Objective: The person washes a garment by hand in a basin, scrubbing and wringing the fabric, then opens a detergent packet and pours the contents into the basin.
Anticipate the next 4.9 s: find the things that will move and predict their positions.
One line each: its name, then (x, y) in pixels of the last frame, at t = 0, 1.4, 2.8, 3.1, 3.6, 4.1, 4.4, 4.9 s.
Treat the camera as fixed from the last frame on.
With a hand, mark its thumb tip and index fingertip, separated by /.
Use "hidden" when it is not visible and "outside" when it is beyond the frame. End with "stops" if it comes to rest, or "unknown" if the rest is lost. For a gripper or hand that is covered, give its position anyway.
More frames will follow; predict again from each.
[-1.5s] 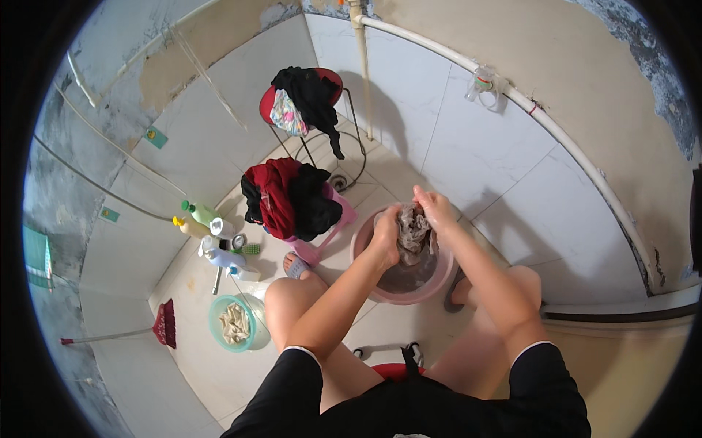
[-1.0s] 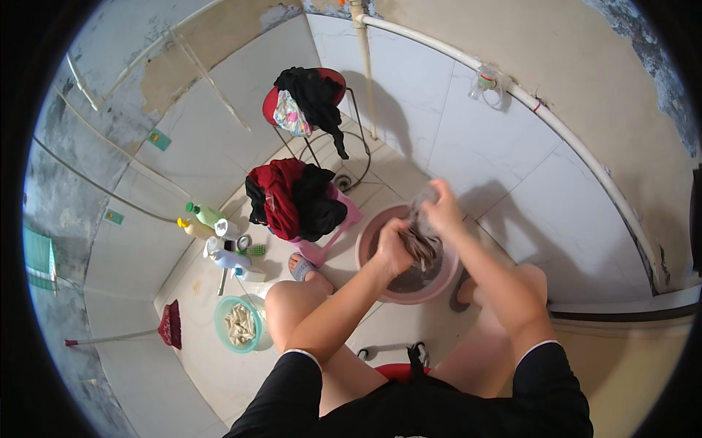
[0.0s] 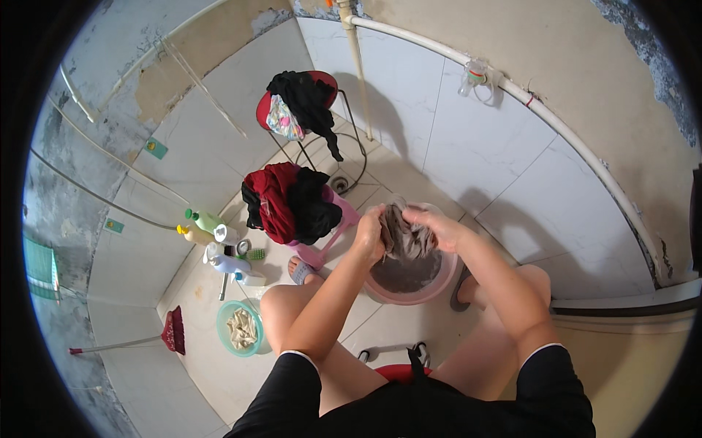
left hand: (381, 204)/(395, 207) (390, 214)/(407, 217) (391, 220)/(400, 222) (385, 209)/(414, 221) (387, 217)/(402, 218) (392, 215)/(400, 212) (397, 210)/(414, 219) (395, 212)/(409, 211)
right hand: (407, 214)/(401, 214) (438, 190)/(437, 188) (421, 208)/(422, 201) (379, 252)/(390, 243) (389, 227)/(401, 234) (424, 214)/(420, 209) (417, 211)/(422, 211) (392, 221)/(409, 229)

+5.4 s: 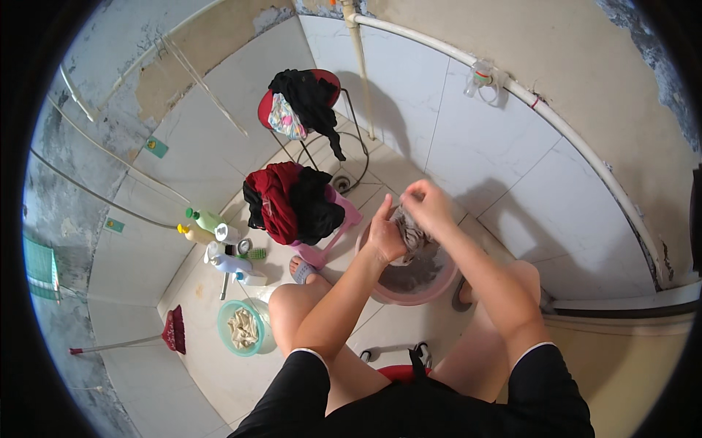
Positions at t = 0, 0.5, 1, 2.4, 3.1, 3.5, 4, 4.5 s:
gray-brown garment: (409, 233) (405, 229) (387, 217) (395, 212) (385, 226) (402, 224) (393, 232) (406, 234)
left hand: (389, 194)/(419, 204) (392, 204)/(408, 202) (348, 194)/(362, 186) (365, 201)/(373, 198) (371, 223)/(385, 215) (395, 201)/(414, 201) (388, 208)/(403, 222) (399, 214)/(411, 211)
right hand: (405, 197)/(411, 197) (410, 190)/(409, 207) (412, 238)/(408, 223) (423, 210)/(412, 207) (373, 235)/(386, 231) (401, 205)/(409, 207) (368, 256)/(376, 253) (398, 221)/(405, 219)

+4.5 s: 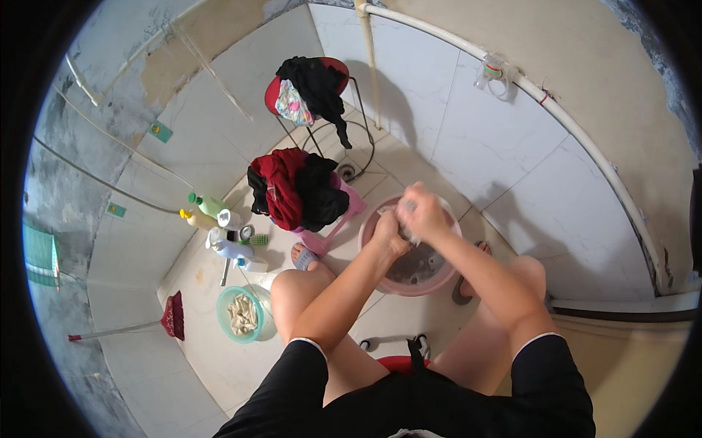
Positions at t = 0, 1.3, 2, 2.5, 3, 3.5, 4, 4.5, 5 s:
gray-brown garment: (407, 223) (423, 200) (414, 229) (407, 202) (388, 225) (422, 225) (407, 206) (408, 231) (416, 209)
left hand: (400, 203)/(412, 201) (397, 192)/(425, 198) (406, 195)/(424, 208) (386, 212)/(394, 190) (389, 198)/(404, 207) (408, 190)/(427, 199) (385, 209)/(400, 197) (397, 197)/(411, 201) (396, 182)/(415, 187)
right hand: (399, 210)/(405, 208) (436, 162)/(431, 171) (417, 188)/(422, 197) (448, 172)/(439, 178) (374, 234)/(388, 234) (420, 174)/(425, 192) (455, 184)/(449, 182) (390, 210)/(405, 219) (431, 179)/(422, 195)

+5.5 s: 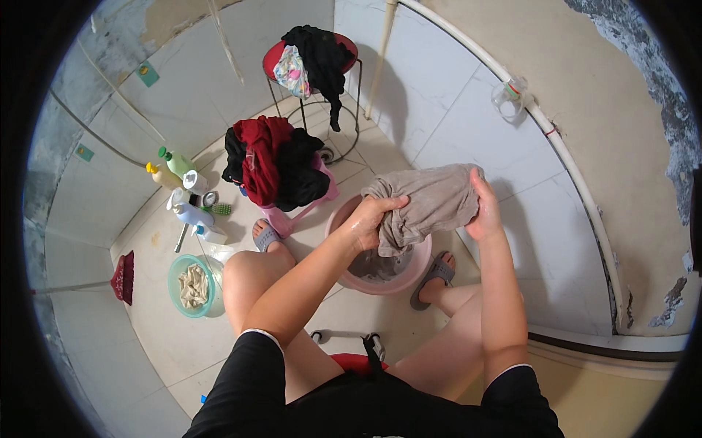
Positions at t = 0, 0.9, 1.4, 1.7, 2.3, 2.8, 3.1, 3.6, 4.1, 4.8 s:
gray-brown garment: (423, 201) (419, 202) (386, 231) (393, 240) (420, 212) (426, 209) (398, 219) (393, 222) (388, 232) (396, 219)
left hand: (407, 197)/(415, 193) (401, 210)/(410, 192) (395, 190)/(411, 202) (399, 192)/(409, 202) (377, 218)/(354, 193) (399, 220)/(393, 209) (378, 207)/(380, 201) (394, 179)/(399, 200) (397, 182)/(406, 194) (413, 219)/(415, 208)
right hand: (478, 169)/(459, 169) (467, 169)/(453, 172) (384, 211)/(397, 221) (399, 197)/(409, 211) (467, 172)/(474, 185) (465, 174)/(476, 174) (443, 201)/(457, 176) (423, 188)/(424, 193) (386, 202)/(396, 207) (428, 169)/(422, 170)

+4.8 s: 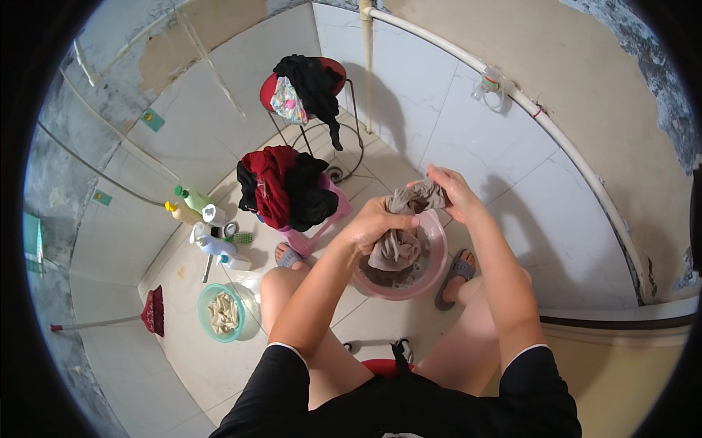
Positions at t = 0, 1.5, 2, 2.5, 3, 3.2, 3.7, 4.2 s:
gray-brown garment: (403, 224) (409, 211) (388, 231) (410, 218) (387, 213) (404, 207) (385, 216) (410, 226)
left hand: (416, 221)/(418, 211) (401, 174)/(416, 187) (394, 196)/(403, 200) (396, 180)/(412, 197) (394, 213)/(396, 202) (377, 210)/(385, 206) (388, 178)/(398, 193) (405, 191)/(414, 196)
right hand: (426, 172)/(422, 174) (438, 166)/(435, 159) (374, 207)/(388, 214) (423, 166)/(423, 174) (428, 192)/(423, 185) (441, 170)/(433, 173) (365, 227)/(381, 229) (396, 175)/(401, 182)

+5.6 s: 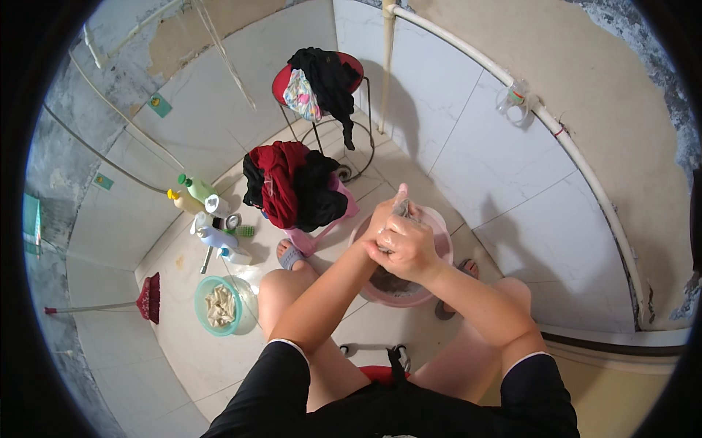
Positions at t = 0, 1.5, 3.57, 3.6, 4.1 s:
gray-brown garment: (397, 224) (428, 220) (404, 253) (408, 247) (403, 256)
right hand: (387, 215)/(399, 227) (467, 157)/(461, 174) (397, 212)/(408, 226) (410, 198)/(418, 213) (390, 210)/(400, 220)

